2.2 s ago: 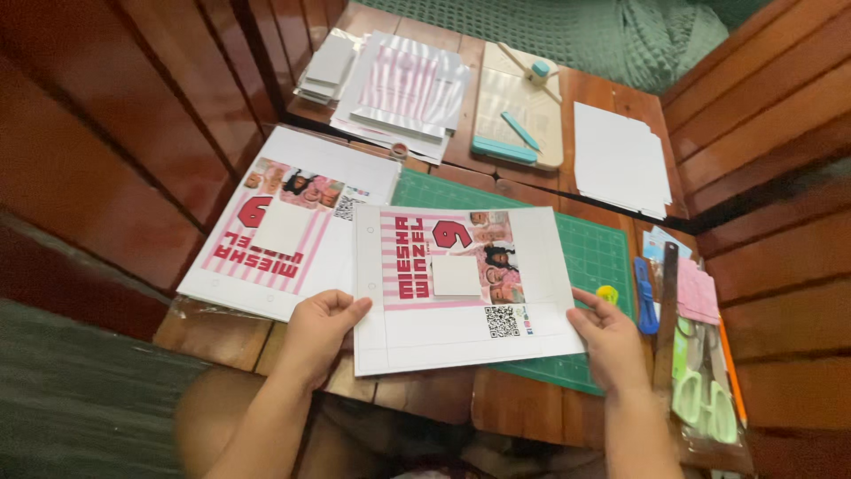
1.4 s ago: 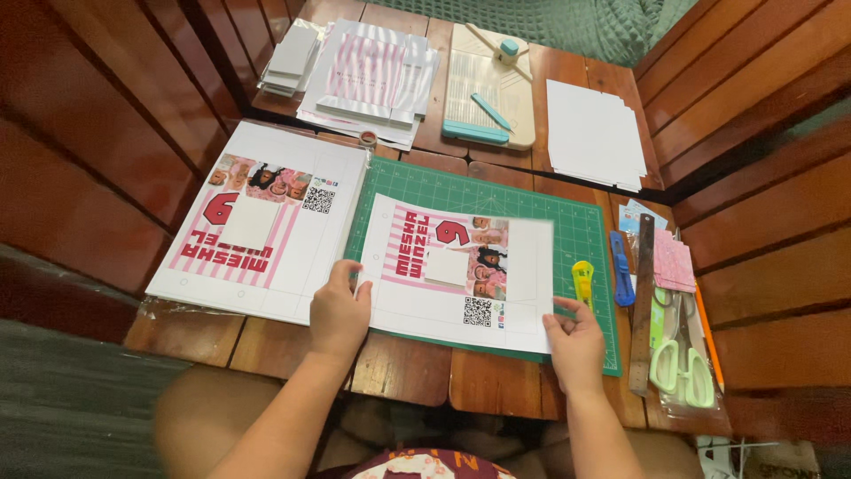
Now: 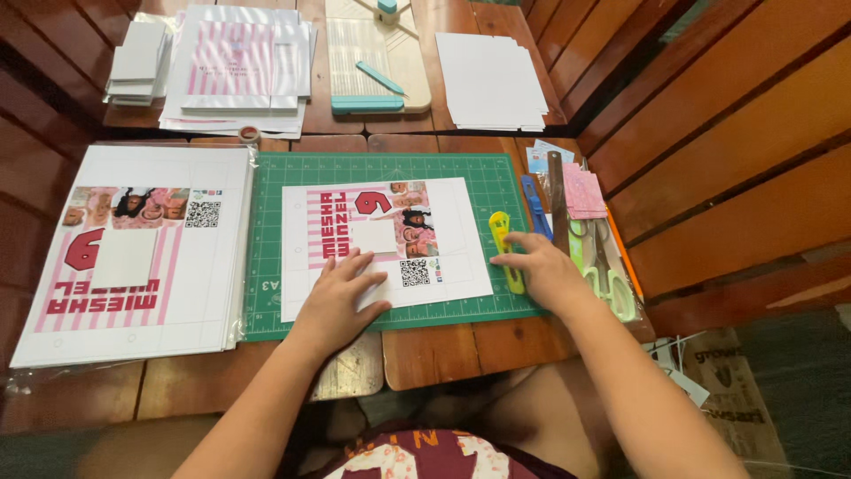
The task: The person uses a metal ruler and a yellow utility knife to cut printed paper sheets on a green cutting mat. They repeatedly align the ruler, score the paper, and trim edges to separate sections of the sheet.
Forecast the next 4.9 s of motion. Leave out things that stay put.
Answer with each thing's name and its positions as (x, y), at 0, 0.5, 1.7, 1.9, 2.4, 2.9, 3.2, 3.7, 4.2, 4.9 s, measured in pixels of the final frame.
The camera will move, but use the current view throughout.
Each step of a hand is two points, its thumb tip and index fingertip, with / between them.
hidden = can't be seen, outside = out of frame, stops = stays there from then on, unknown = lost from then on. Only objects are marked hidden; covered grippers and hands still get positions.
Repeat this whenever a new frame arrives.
yellow utility knife: (505, 249) (534, 236) (578, 273) (586, 275) (509, 298) (496, 295) stops
metal ruler: (558, 213) (558, 213) (561, 222) (558, 218) (469, 229) (460, 239) stops
left hand: (384, 303)/(385, 273) (384, 300)/(383, 278) (387, 300)/(379, 273) (386, 299)/(378, 273) (425, 256)/(424, 228) (455, 257)/(453, 192) stops
right hand: (527, 260)/(499, 263) (532, 251)/(526, 241) (560, 293)/(587, 291) (568, 293)/(589, 293) (482, 297)/(493, 281) (471, 299)/(475, 276) stops

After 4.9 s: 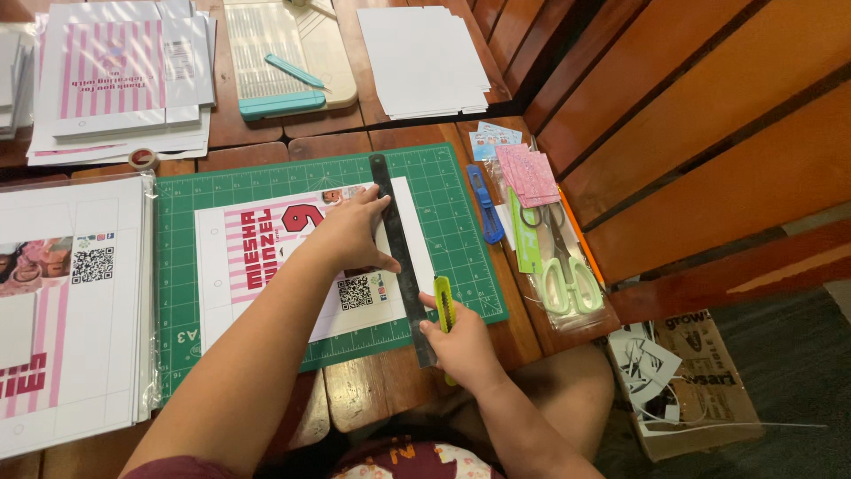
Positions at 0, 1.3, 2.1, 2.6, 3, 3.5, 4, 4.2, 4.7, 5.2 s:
yellow utility knife: (445, 317) (424, 350) (423, 350) (423, 349) (423, 349) (425, 348) (468, 322) (465, 317) (451, 268) (404, 200)
right hand: (422, 324)/(422, 296) (418, 357)/(426, 319) (421, 359)/(424, 320) (420, 358)/(424, 320) (418, 357)/(425, 320) (418, 355)/(425, 318) (461, 325)/(459, 287) (463, 308)/(457, 282) (451, 285)/(453, 239) (405, 227)/(402, 187)

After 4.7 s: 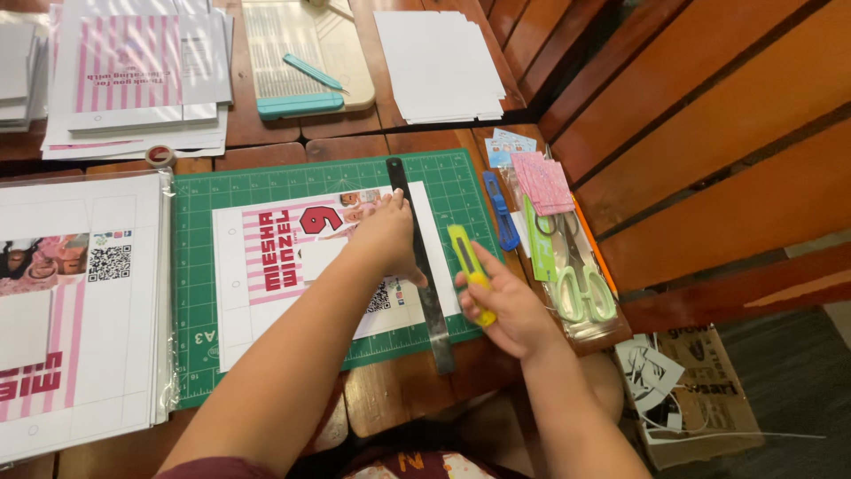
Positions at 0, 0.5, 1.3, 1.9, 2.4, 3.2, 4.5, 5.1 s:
yellow utility knife: (471, 274) (424, 205) (415, 205) (414, 204) (419, 231) (437, 293) (458, 321) (486, 294)
metal ruler: (420, 258) (420, 260) (417, 269) (416, 272) (416, 266) (417, 255) (417, 254) (451, 236)
left hand: (428, 289)/(404, 202) (424, 274)/(404, 203) (401, 231)/(405, 200) (403, 225)/(407, 202) (404, 241)/(406, 202) (429, 288)/(405, 202) (380, 295)/(338, 234) (297, 322)/(229, 294)
right hand: (471, 291)/(472, 245) (424, 232)/(422, 192) (419, 219)/(419, 190) (420, 214)/(415, 195) (429, 240)/(421, 219) (449, 311)/(441, 282) (437, 358)/(459, 334) (467, 327)/(472, 325)

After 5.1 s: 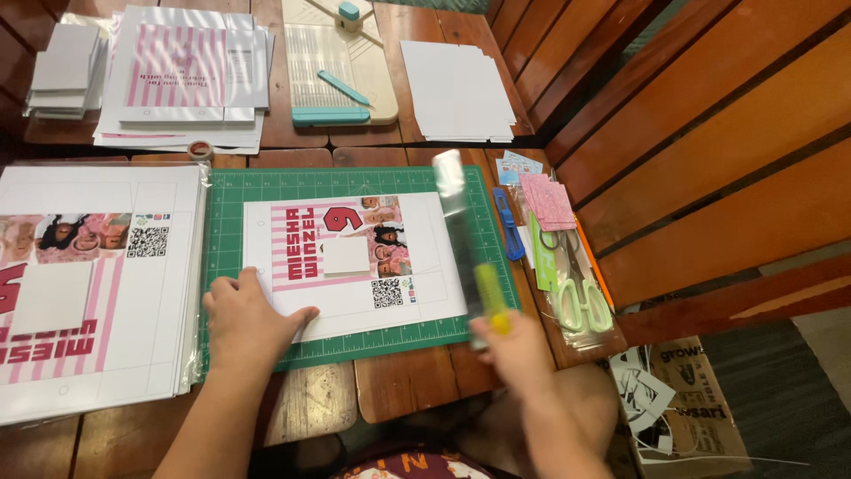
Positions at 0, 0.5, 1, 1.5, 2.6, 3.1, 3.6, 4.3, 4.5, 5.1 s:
printed paper sheet with pink design: (350, 262) (350, 262) (348, 264) (349, 262) (345, 276) (340, 255) (341, 252) (344, 253) (345, 248) (347, 242)
yellow utility knife: (492, 298) (530, 280) (479, 251) (483, 244) (447, 346) (542, 304) (544, 297) (484, 327) (471, 327) (485, 339)
metal ruler: (463, 242) (524, 234) (524, 239) (524, 239) (524, 239) (525, 244) (522, 244) (443, 264) (422, 271) (430, 271)
left hand: (316, 311)/(254, 280) (310, 313)/(253, 277) (309, 315)/(257, 283) (308, 316)/(260, 286) (305, 308)/(291, 278) (288, 273)/(249, 228) (291, 268)/(248, 228) (422, 270)/(412, 226) (434, 300)/(427, 246) (437, 304)/(430, 258)
right hand: (472, 328)/(477, 328) (496, 303)/(518, 298) (466, 273)/(470, 275) (469, 265)/(473, 269) (429, 373)/(432, 369) (516, 331)/(542, 320) (521, 330)/(539, 319) (462, 352)/(468, 341) (452, 354)/(457, 348) (468, 362)/(467, 351)

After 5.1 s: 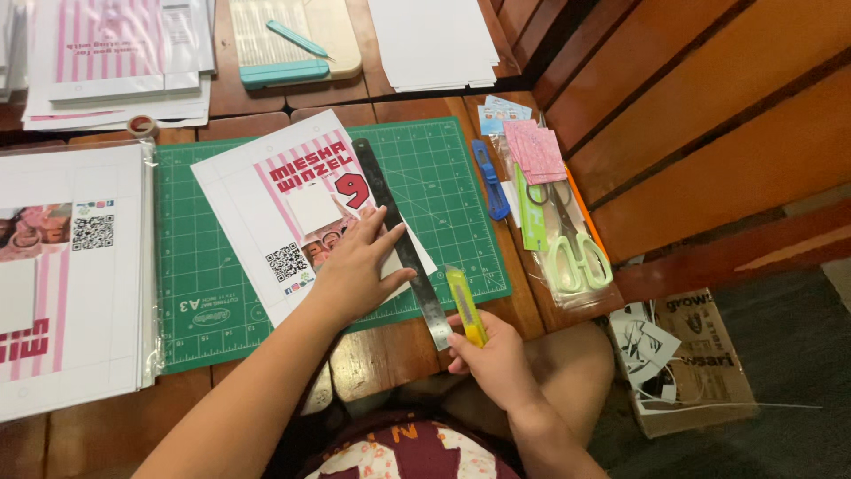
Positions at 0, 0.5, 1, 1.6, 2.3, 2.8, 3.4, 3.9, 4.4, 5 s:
yellow utility knife: (465, 309) (464, 306) (462, 309) (464, 310) (464, 310) (465, 310) (466, 309) (473, 284) (425, 250) (421, 251)
right hand: (448, 334)/(447, 323) (447, 332)/(447, 322) (448, 336)/(447, 327) (448, 337)/(448, 327) (448, 338)/(448, 327) (449, 337)/(447, 327) (450, 337)/(448, 326) (473, 290)/(473, 268) (431, 269)/(425, 233) (431, 274)/(424, 238)

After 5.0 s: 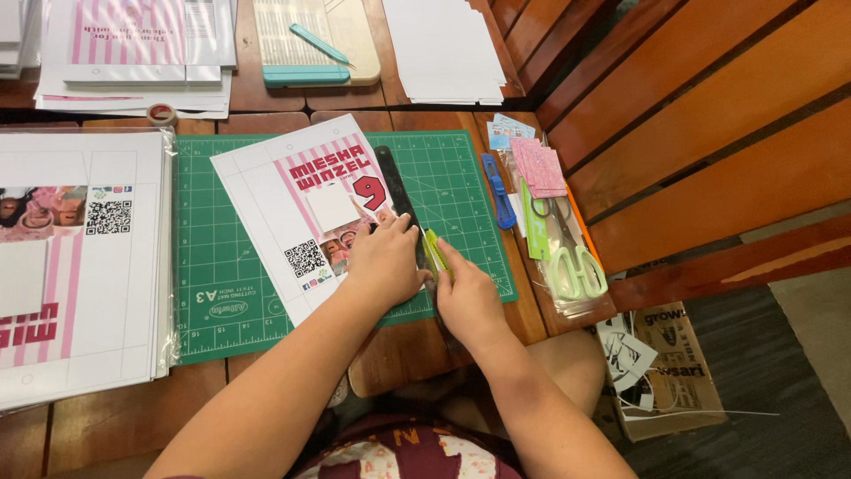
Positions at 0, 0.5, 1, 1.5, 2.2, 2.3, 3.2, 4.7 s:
printed paper sheet with pink design: (323, 217) (324, 218) (322, 217) (322, 219) (322, 218) (324, 217) (326, 223) (334, 250)
yellow utility knife: (436, 254) (433, 253) (431, 251) (437, 268) (459, 301) (471, 295) (494, 292) (496, 295)
metal ruler: (416, 246) (417, 243) (416, 242) (419, 245) (419, 249) (419, 246) (461, 243) (460, 237)
left hand: (428, 280)/(415, 231) (430, 280)/(416, 231) (429, 280)/(413, 234) (428, 279)/(412, 238) (427, 283)/(413, 234) (430, 280)/(412, 230) (396, 313)/(403, 254) (370, 353)/(392, 314)
right hand: (445, 277)/(440, 242) (442, 274)/(435, 242) (444, 270)/(434, 243) (453, 289)/(440, 261) (464, 319)/(461, 286) (452, 320)/(478, 291) (473, 321)/(477, 309) (479, 320)/(479, 304)

